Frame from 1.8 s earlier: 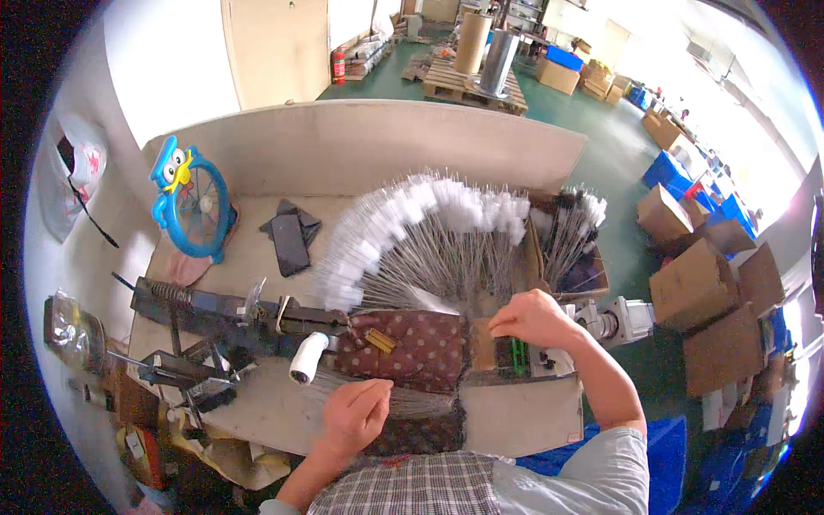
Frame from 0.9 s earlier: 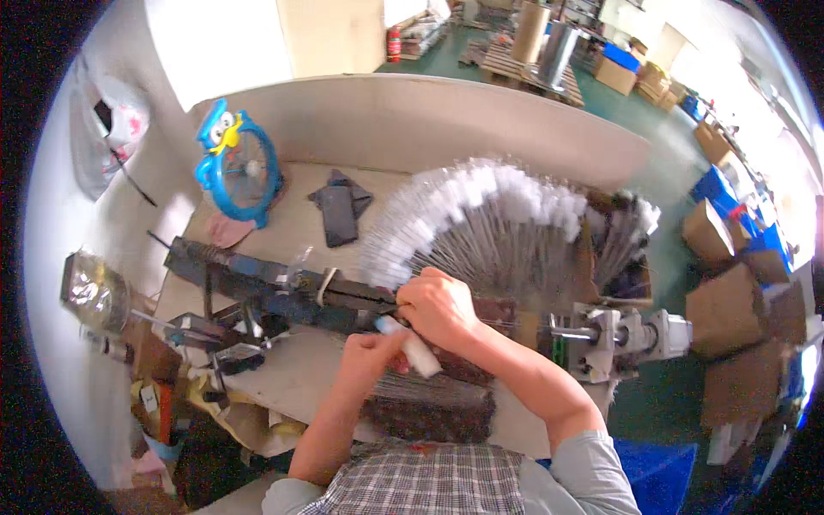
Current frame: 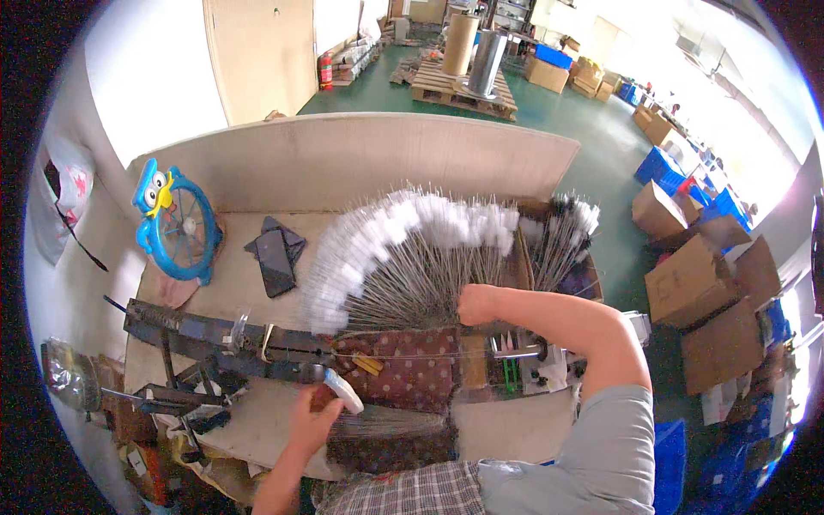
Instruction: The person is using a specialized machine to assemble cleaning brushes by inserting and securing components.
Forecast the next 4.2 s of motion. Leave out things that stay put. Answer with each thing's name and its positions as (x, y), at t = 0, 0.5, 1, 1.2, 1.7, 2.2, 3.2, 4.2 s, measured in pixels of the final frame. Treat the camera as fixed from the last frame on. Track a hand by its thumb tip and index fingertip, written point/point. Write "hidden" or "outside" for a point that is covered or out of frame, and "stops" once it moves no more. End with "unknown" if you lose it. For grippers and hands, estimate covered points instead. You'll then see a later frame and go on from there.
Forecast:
small brass bristle tool: (367, 364) (367, 364) (367, 364) (367, 364) (367, 364) (367, 364) (367, 364) (410, 349)
left hand: (340, 406)/(329, 392) (325, 420)/(320, 409) (299, 424)/(295, 417) (302, 424)/(299, 417) (304, 424)/(302, 419) (293, 426)/(291, 421) (248, 406)/(257, 405) (375, 368)/(387, 367)
right hand: (478, 318)/(478, 317) (493, 310)/(497, 307) (488, 274)/(491, 270) (483, 268)/(489, 263) (472, 292)/(483, 297) (469, 280)/(482, 281) (432, 324)/(430, 320) (425, 351)/(421, 337)

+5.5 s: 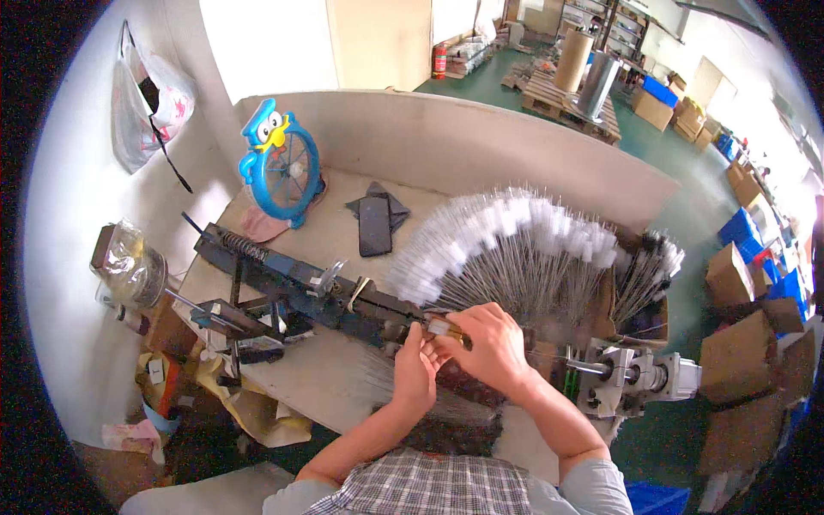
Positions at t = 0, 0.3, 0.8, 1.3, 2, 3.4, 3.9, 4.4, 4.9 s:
white lever handle: (418, 359) (418, 359) (418, 359) (418, 359) (418, 359) (418, 359) (418, 359) (356, 337) (411, 361)
wire brush stem: (534, 354) (534, 354) (534, 354) (534, 354) (534, 354) (534, 354) (534, 354) (534, 354) (474, 361)
wire brush stem: hidden hidden hidden hidden hidden hidden hidden (574, 354) (575, 245)
tuft of white bristles: (438, 327) (437, 324) (435, 323) (439, 324) (442, 324) (452, 332) (452, 332) (452, 332) (454, 364)
black metal dispenser lever: (234, 362) (234, 362) (234, 362) (234, 362) (234, 362) (217, 354) (234, 364) stops
left hand: (412, 324)/(438, 328) (429, 330)/(438, 330) (435, 334)/(436, 336) (434, 334)/(439, 331) (433, 330)/(438, 328) (204, 362)/(216, 363) (361, 361)/(370, 358) (358, 362)/(386, 384) (540, 351)/(543, 340)
right hand: (448, 338)/(453, 319) (454, 337)/(454, 316) (451, 344)/(447, 327) (455, 341)/(450, 325) (460, 343)/(458, 325) (508, 403)/(505, 396) (518, 403)/(514, 398) (595, 391)/(586, 376) (581, 327)/(578, 317)

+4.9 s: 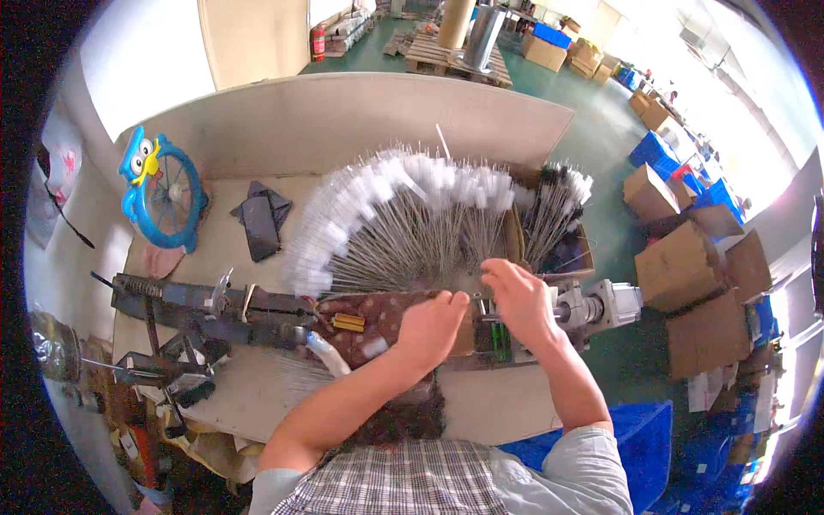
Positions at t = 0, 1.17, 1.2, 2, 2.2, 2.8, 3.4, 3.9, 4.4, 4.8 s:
small brass bristle tool: (348, 323) hidden hidden (358, 332) (366, 334) (396, 302) (393, 320) (357, 319) stops
wire brush stem: (461, 196) (412, 317) (415, 316) (449, 319) stops
tuft of white bristles: hidden hidden hidden hidden hidden (338, 345) (344, 314) (332, 316) stops
left hand: (458, 313)/(457, 301) (344, 349)/(339, 364) (344, 349)/(338, 363) (268, 353)/(271, 352) (212, 368)/(224, 371) (341, 351)/(352, 351) (344, 323)/(354, 324) (335, 319)/(359, 326) (323, 321)/(340, 314) (344, 322)/(344, 322)
right hand: (493, 279)/(487, 269) (332, 318)/(337, 315) (332, 318)/(337, 314) (371, 335)/(360, 324) (370, 342)/(364, 331) (410, 305)/(408, 291) (411, 322)/(406, 306) (354, 308)/(355, 306) (350, 323)/(351, 301) (367, 329)/(358, 314)

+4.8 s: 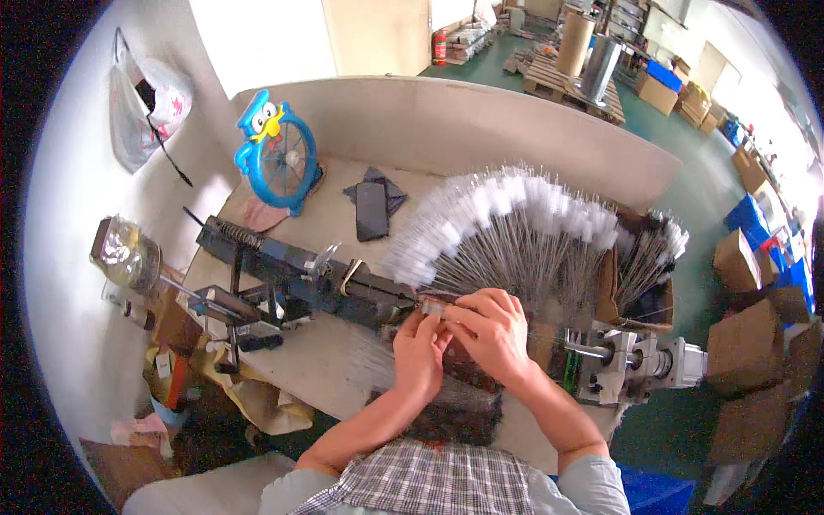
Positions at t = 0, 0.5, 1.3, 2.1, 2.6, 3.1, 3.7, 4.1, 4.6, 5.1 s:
white lever handle: (415, 341) (415, 341) (415, 341) (415, 341) (415, 341) (415, 341) (386, 320) (372, 326) stops
small brass bristle tool: (444, 318) (444, 319) (446, 316) (435, 315) (438, 338) stops
wire brush stem: (541, 339) (541, 339) (541, 339) (541, 339) (541, 339) (541, 339) (541, 339) (541, 339) (458, 331) (470, 233)
wire brush stem: hidden hidden hidden hidden hidden hidden hidden (566, 274) (508, 278) (508, 311)
tuft of white bristles: (433, 308) (423, 312) (424, 310) (438, 304) (455, 315) (455, 315) (455, 315) (455, 315) (451, 333) hidden
left hand: (433, 316)/(433, 316) (422, 314)/(433, 311) (434, 314)/(435, 313) (390, 311)/(431, 309) (289, 348)/(301, 347) (233, 352)/(244, 354) (379, 298)/(384, 316) (443, 396)/(453, 415) (525, 306)/(523, 302) (492, 274)/(492, 266)
right hand: (453, 327)/(450, 311) (437, 323)/(435, 301) (448, 323)/(447, 302) (471, 334)/(474, 324) (484, 393)/(482, 388) (514, 385)/(512, 380) (509, 387)/(500, 375) (602, 340)/(598, 325) (564, 320)/(560, 313) (547, 338)/(547, 329)

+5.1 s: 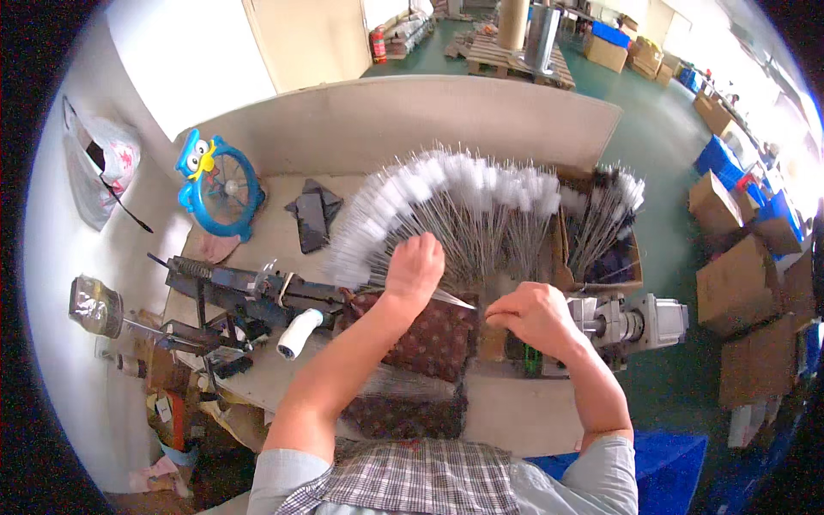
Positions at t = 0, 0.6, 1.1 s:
white lever handle: (300, 333) (301, 334) (347, 342)
wire brush stem: (447, 297) (451, 317) (459, 316)
left hand: (434, 262)/(433, 255) (313, 332)/(341, 341) (369, 334)/(366, 338)
right hand: (492, 319)/(493, 310) (363, 310)/(368, 307) (371, 306)/(369, 302)

